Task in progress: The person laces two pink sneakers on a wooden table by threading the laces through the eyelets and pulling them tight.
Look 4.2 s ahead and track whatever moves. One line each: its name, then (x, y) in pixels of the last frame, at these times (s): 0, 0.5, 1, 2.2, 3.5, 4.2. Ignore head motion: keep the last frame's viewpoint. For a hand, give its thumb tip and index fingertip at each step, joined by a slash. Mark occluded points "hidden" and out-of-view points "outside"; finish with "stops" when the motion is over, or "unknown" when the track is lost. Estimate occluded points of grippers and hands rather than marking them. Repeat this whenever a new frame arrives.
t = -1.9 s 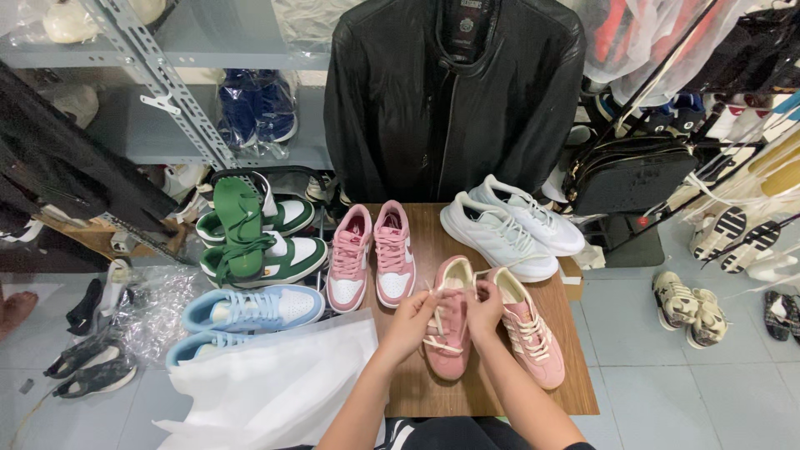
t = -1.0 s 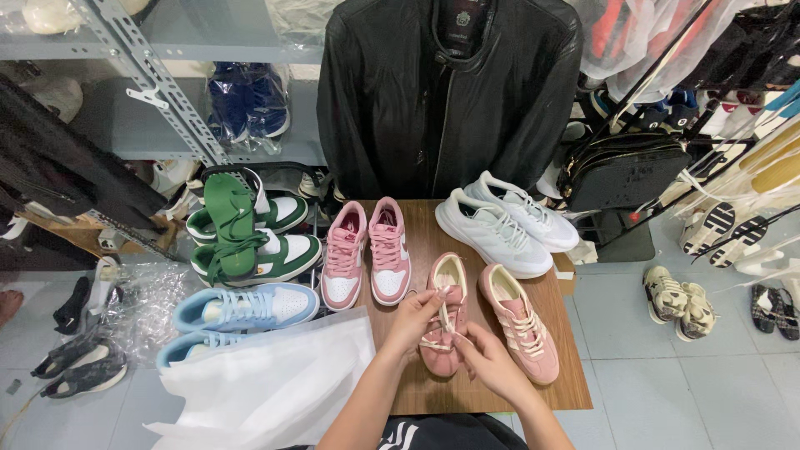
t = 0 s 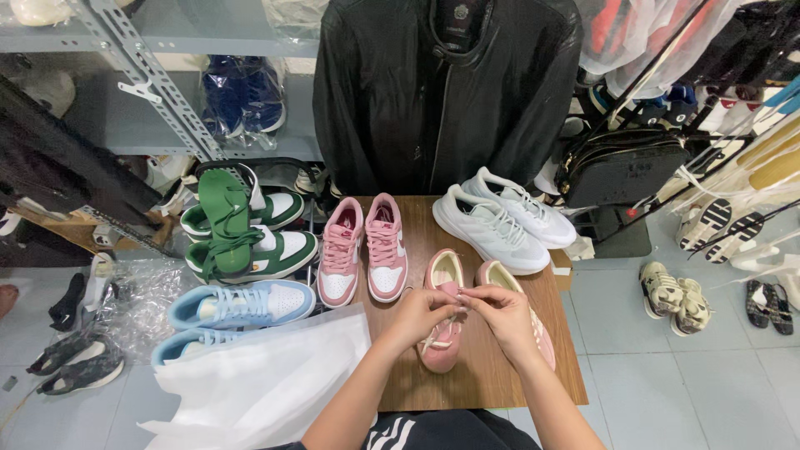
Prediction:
cream shoelace: (442, 325) (424, 306) (442, 221) (484, 309) (478, 337) (424, 341)
left hand: (455, 310)/(459, 308) (462, 259)/(458, 255) (447, 104)/(447, 118) (287, 102)/(296, 101) (460, 348)/(464, 346) (389, 350)/(391, 357)
right hand: (468, 300)/(462, 291) (442, 356)/(463, 351) (438, 371)/(443, 375) (524, 299)/(517, 303) (637, 286)/(642, 275) (505, 339)/(507, 331)

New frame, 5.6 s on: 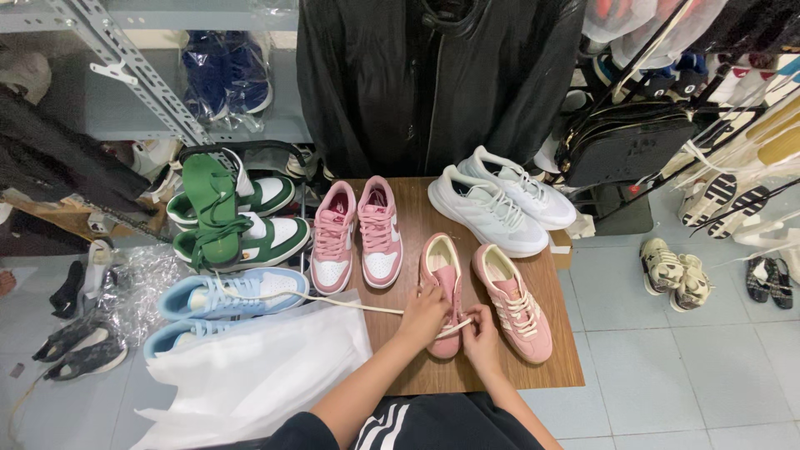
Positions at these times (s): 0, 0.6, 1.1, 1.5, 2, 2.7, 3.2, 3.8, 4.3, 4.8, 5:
cream shoelace: (440, 331) (447, 329) (451, 327) (452, 319) (384, 310) (427, 321) (404, 281) (412, 270) (462, 296) (459, 300) (457, 288)
left hand: (446, 321)/(447, 311) (447, 321)/(451, 311) (444, 320)/(452, 311) (442, 316)/(451, 310) (455, 320)/(446, 307) (421, 290)/(421, 284) (245, 174)/(254, 185) (273, 180)/(274, 178) (439, 341)/(435, 314) (453, 339)/(438, 293) (455, 339)/(430, 288)
right hand: (464, 320)/(469, 312) (460, 316)/(462, 309) (459, 320)/(459, 304) (454, 325)/(453, 291) (456, 319)/(462, 299) (459, 327)/(467, 302) (460, 334)/(464, 302) (450, 291)/(454, 296) (534, 221)/(516, 242) (532, 207)/(513, 220) (516, 225)/(540, 212)

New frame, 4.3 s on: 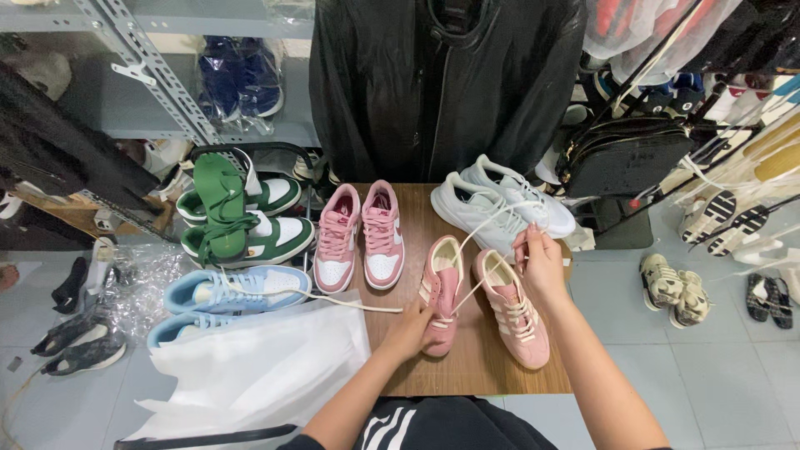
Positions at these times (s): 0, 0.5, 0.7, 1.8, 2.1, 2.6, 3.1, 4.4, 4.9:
cream shoelace: (462, 297) (459, 302) (457, 292) (444, 309) (440, 309) (440, 316) stops
left hand: (438, 343)/(435, 316) (452, 342)/(438, 296) (454, 342)/(431, 290) (455, 342)/(421, 284) (446, 336)/(420, 293) (453, 338)/(437, 307) (451, 339)/(437, 313) (449, 345)/(438, 307) (443, 337)/(427, 316)
right hand: (534, 226)/(517, 246) (533, 213)/(514, 225) (518, 230)/(541, 219) (445, 275)/(450, 274) (446, 274)/(450, 266) (458, 308)/(455, 289) (456, 312)/(454, 308) (432, 275)/(437, 273) (444, 275)/(446, 266)

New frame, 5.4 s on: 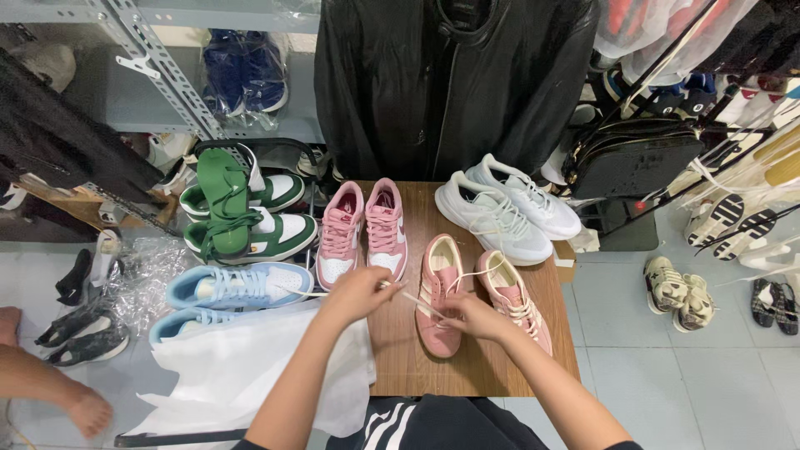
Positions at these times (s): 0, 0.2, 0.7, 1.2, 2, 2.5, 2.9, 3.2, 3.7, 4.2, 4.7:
cream shoelace: (422, 304) (416, 297) (433, 306) (415, 308) (414, 301) (448, 287) (406, 324) (409, 325) (410, 336) stops
left hand: (400, 288)/(385, 290) (385, 277)/(370, 270) (393, 302)/(385, 283) (374, 265)/(386, 251) (358, 264)/(362, 235) (420, 315)/(423, 309) (428, 314)/(429, 309) (427, 319)/(426, 311) (428, 315)/(426, 311) (431, 320)/(429, 306) (433, 317)/(435, 302)
right hand: (442, 326)/(435, 310) (442, 331)/(447, 324) (497, 331)/(498, 344) (457, 351)/(463, 363) (473, 341)/(466, 347) (368, 340)/(378, 348) (449, 324)/(446, 312) (448, 327)/(449, 318) (446, 319)/(450, 315) (444, 322)/(442, 316) (440, 318)/(438, 308)

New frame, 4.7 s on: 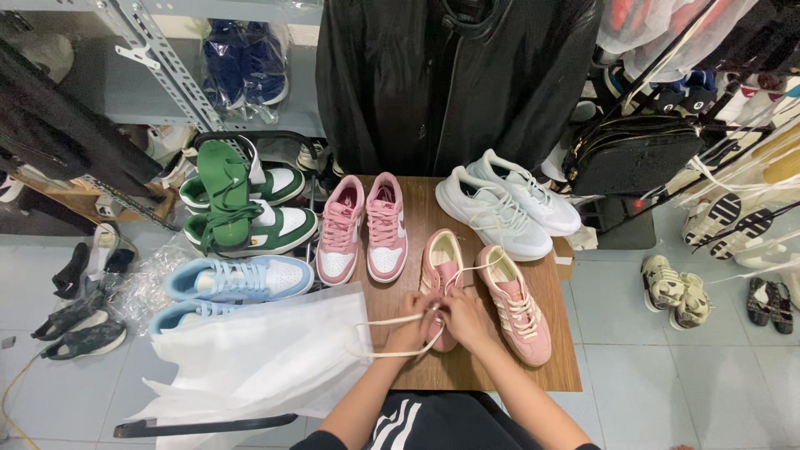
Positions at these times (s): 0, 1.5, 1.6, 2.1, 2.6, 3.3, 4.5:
cream shoelace: (412, 333) (493, 305) (487, 306) (460, 314) (455, 315) (449, 316) (457, 326)
left hand: (433, 313)/(435, 298) (431, 324)/(433, 318) (434, 324)/(433, 318) (437, 318)/(440, 297) (434, 313)/(436, 304) (429, 311)/(433, 298) (452, 299)/(444, 301)
right hand: (441, 314)/(438, 304) (640, 292)/(661, 289) (599, 290)/(623, 276) (468, 317)/(474, 314) (467, 317)/(469, 318) (464, 320)/(466, 322) (481, 347)/(478, 353)

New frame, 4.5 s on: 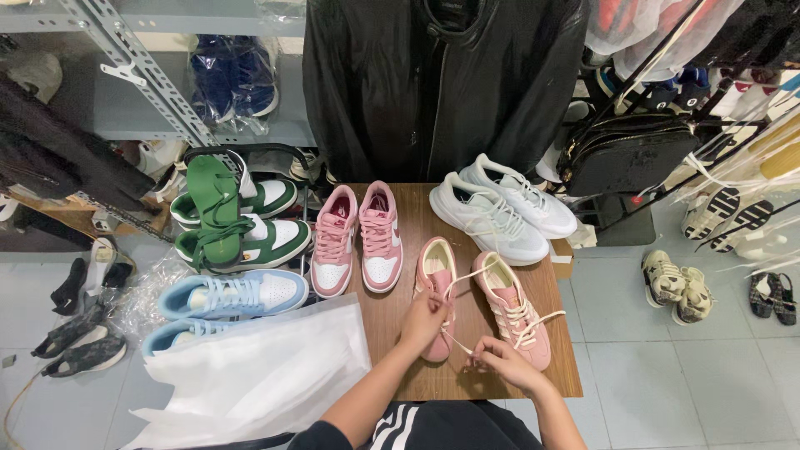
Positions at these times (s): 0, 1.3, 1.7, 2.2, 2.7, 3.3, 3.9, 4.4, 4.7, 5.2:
cream shoelace: (452, 333) (478, 319) (449, 319) (418, 334) (419, 333) (417, 330) (416, 328) (415, 329) (416, 329) (439, 329)
left hand: (446, 306)/(439, 307) (461, 310)/(473, 321) (414, 308)/(417, 324) (383, 340)/(386, 355) (379, 354)/(372, 364) (371, 347)/(364, 356) (362, 342)/(354, 350) (358, 340)/(349, 349) (361, 333)/(353, 336) (438, 317)/(442, 307)
right hand: (477, 353)/(475, 360) (554, 298)/(550, 318) (514, 328)/(518, 337) (477, 328)/(477, 318) (475, 322)/(474, 315) (469, 321)/(470, 315) (475, 322)/(478, 313) (477, 325)/(479, 319) (472, 328)/(477, 317) (459, 319)/(464, 309)

